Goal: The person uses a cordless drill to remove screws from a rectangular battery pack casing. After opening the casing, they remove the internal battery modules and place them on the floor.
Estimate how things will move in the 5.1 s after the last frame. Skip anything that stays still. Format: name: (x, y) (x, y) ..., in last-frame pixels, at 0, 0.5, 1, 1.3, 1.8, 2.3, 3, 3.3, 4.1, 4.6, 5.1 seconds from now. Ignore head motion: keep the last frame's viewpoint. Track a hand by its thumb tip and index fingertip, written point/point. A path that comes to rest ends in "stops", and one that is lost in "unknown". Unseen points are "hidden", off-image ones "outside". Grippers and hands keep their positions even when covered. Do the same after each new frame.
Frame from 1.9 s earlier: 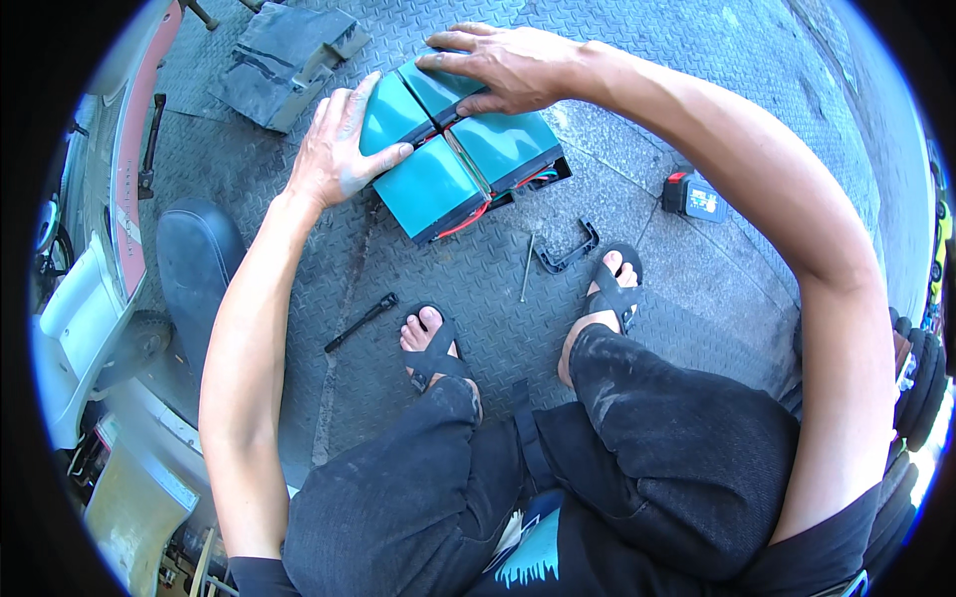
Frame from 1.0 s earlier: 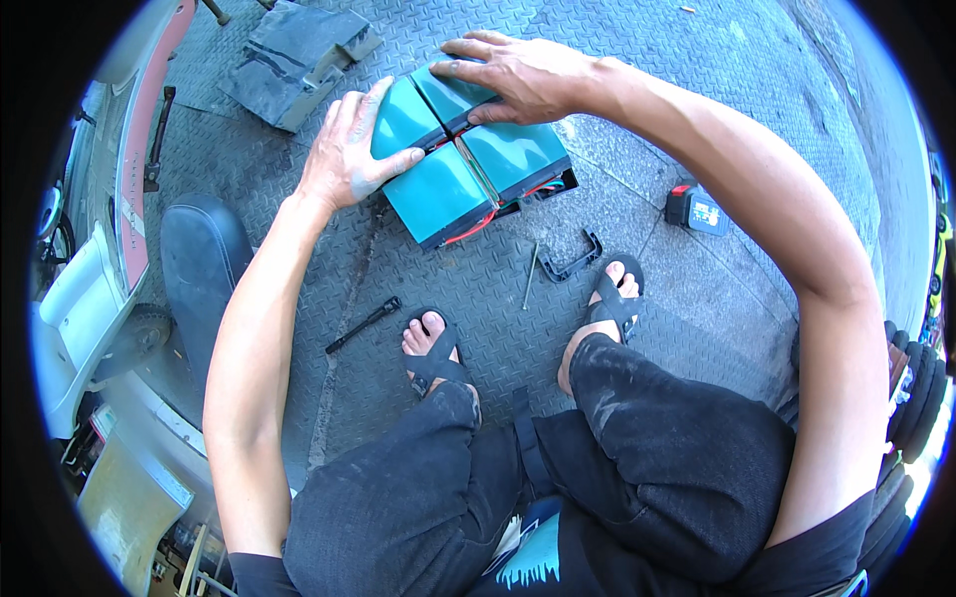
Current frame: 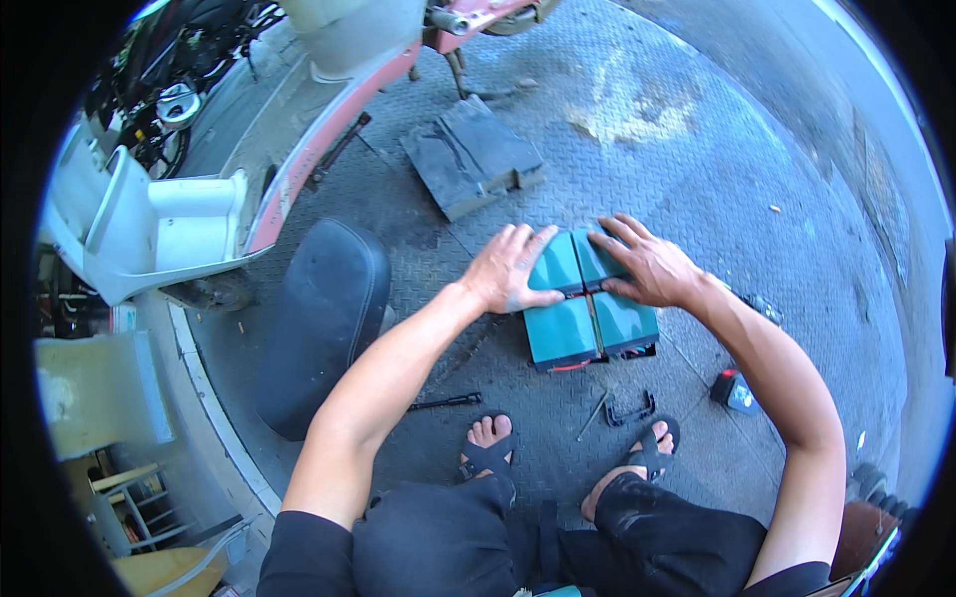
black padded scooter seat: (321, 325) (321, 325) (321, 325) (321, 325) (321, 325) (321, 325) (311, 346) (254, 382) (262, 350) (286, 334) (281, 391)
left hand: (556, 300)/(549, 225) (555, 300)/(549, 225) (554, 299)/(548, 224) (561, 300)/(550, 227) (571, 295)/(560, 224) (561, 294)/(534, 235) (359, 268)/(342, 246) (243, 337)/(224, 319) (344, 302)/(330, 275) (354, 282)/(339, 271) (380, 334)/(370, 321)
right hand: (608, 285)/(595, 232) (607, 286)/(596, 231) (606, 286)/(595, 229) (611, 287)/(601, 233) (625, 284)/(608, 228) (621, 286)/(609, 230) (625, 282)/(609, 229) (626, 282)/(611, 228) (626, 285)/(614, 229) (611, 288)/(607, 235) (608, 289)/(601, 234)

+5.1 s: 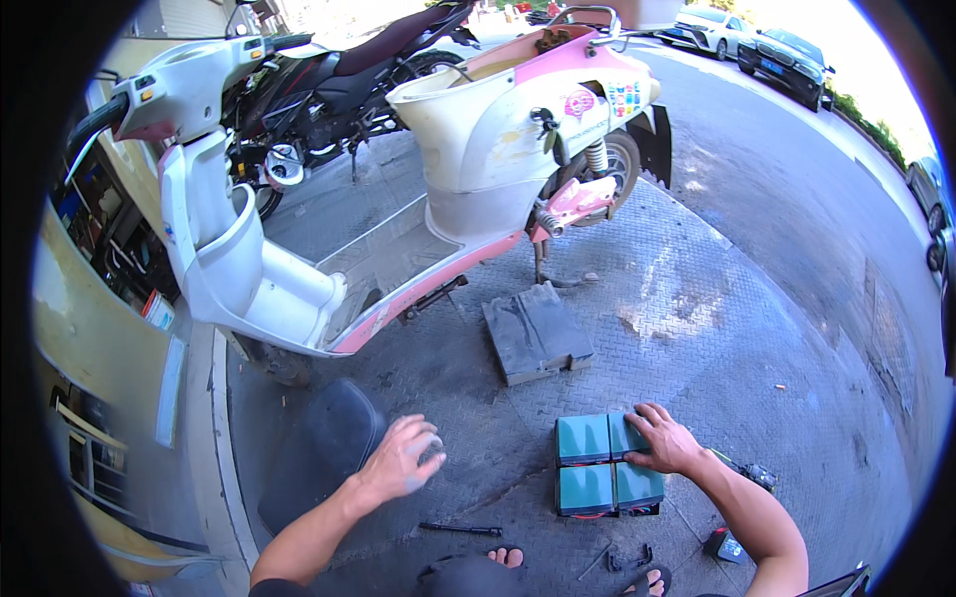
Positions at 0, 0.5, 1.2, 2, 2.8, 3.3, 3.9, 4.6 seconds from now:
left hand: (441, 459)/(435, 447) (531, 491)/(548, 468) (587, 506)/(597, 488) (241, 230)/(213, 178) (207, 145)/(178, 185) (220, 126)/(191, 161) (232, 150)/(225, 185) (198, 159)/(153, 201)
right hand: (629, 458)/(630, 414) (620, 458)/(624, 414) (632, 443)/(630, 405) (644, 447)/(649, 413) (831, 571)/(824, 549) unknown

